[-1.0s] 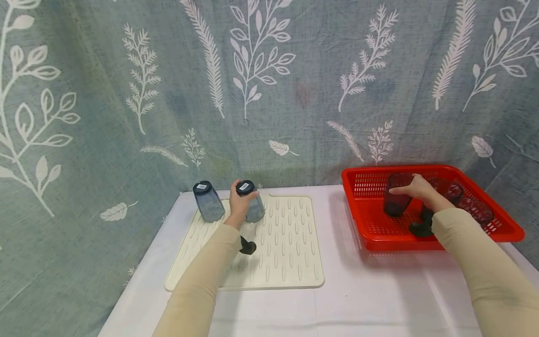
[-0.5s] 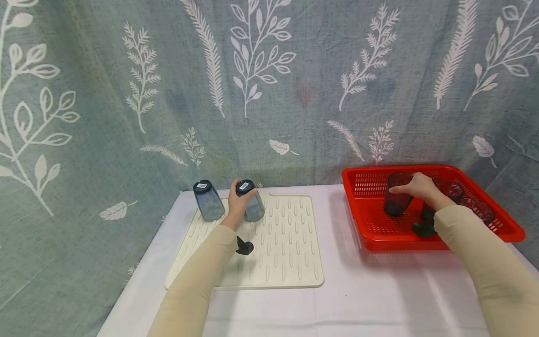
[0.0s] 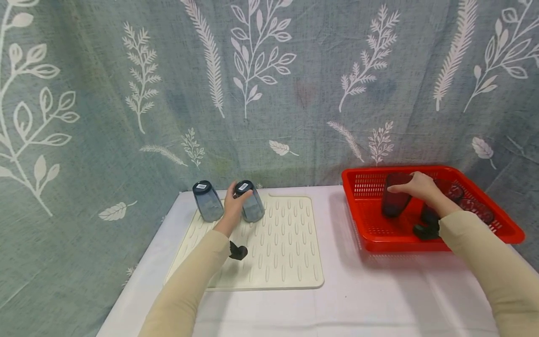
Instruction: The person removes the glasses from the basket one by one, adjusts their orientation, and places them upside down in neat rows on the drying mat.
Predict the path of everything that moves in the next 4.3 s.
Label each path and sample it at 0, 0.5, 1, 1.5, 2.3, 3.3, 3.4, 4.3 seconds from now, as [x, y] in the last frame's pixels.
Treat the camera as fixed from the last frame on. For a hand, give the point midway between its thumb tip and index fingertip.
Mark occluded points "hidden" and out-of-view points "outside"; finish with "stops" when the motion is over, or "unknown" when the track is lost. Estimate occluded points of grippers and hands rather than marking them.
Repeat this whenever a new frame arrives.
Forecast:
translucent blue-gray glass: [396, 196] [399, 191] [400, 186] [393, 178] [371, 185] [342, 203] [340, 205] [327, 210]
left hand: [233, 185] [228, 191] [231, 193] [245, 197] [269, 203] [296, 216] [297, 217] [300, 218]
right hand: [384, 186] [395, 175] [398, 169] [393, 164] [373, 171] [346, 191] [345, 193] [340, 200]

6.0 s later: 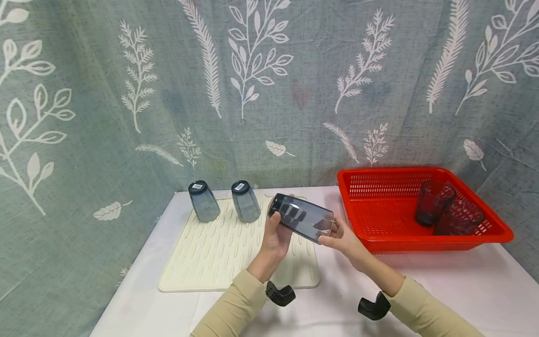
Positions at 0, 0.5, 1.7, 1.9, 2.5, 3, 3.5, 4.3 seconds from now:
translucent blue-gray glass: [302, 217] [301, 216] [298, 214] [296, 212] [293, 207] [290, 202] [287, 198] [285, 199]
left hand: [270, 204] [272, 200] [276, 195] [278, 194] [280, 190] [279, 185] [277, 182] [275, 182]
right hand: [309, 225] [307, 226] [313, 224] [318, 218] [340, 198] [359, 184] [387, 176] [410, 174]

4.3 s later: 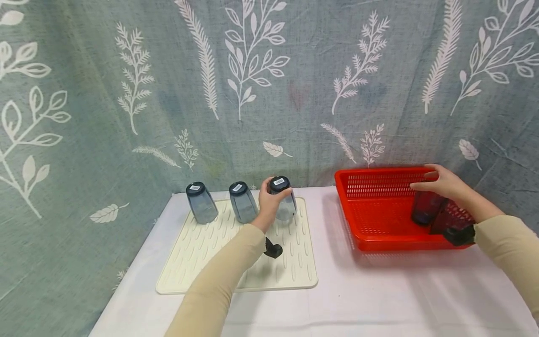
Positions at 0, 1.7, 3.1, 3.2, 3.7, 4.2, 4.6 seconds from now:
left hand: [273, 183] [272, 188] [271, 188] [271, 189] [271, 189] [267, 190] [260, 192]
right hand: [406, 174] [430, 184] [442, 205] [442, 206] [443, 207] [443, 208] [444, 203]

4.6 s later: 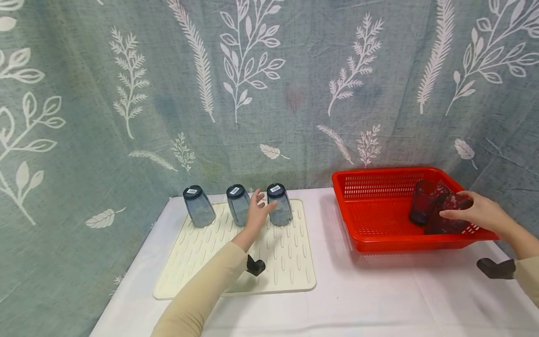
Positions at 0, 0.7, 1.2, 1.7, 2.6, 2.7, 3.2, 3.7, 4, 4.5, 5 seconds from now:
translucent blue-gray glass: [447, 215] [442, 208] [430, 200] [408, 196] [364, 200] [359, 202] [343, 209] [334, 213] [329, 215] [323, 216] [317, 217]
left hand: [258, 194] [255, 202] [257, 205] [262, 210] [279, 218] [282, 219] [294, 223] [301, 223] [303, 224] [299, 222] [290, 218]
right hand: [441, 203] [438, 189] [430, 180] [410, 178] [374, 184] [370, 185] [352, 194] [345, 200] [340, 202] [334, 203] [329, 207]

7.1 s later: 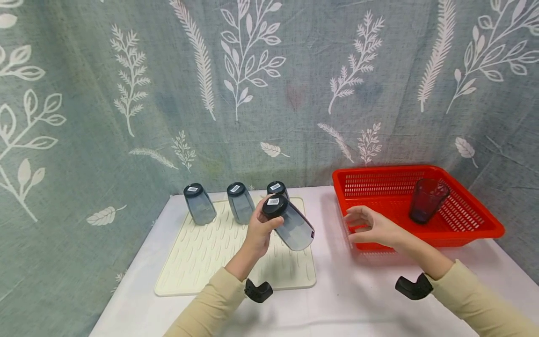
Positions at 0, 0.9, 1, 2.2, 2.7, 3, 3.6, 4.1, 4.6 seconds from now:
translucent blue-gray glass: [290, 223] [262, 222] [259, 222] [222, 228] [214, 228] [206, 229] [198, 232] [195, 233] [191, 234]
left hand: [270, 205] [245, 206] [242, 207] [206, 212] [198, 212] [191, 212] [183, 215] [181, 216] [177, 217]
right hand: [337, 223] [358, 209] [360, 207] [395, 181] [403, 179] [409, 177] [417, 178] stops

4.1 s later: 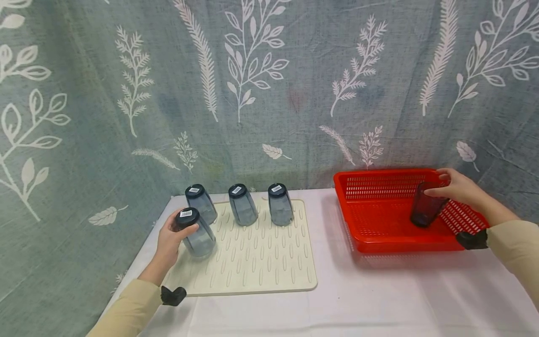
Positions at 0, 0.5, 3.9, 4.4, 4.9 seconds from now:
right hand: [420, 181] [420, 183] [416, 200] unknown

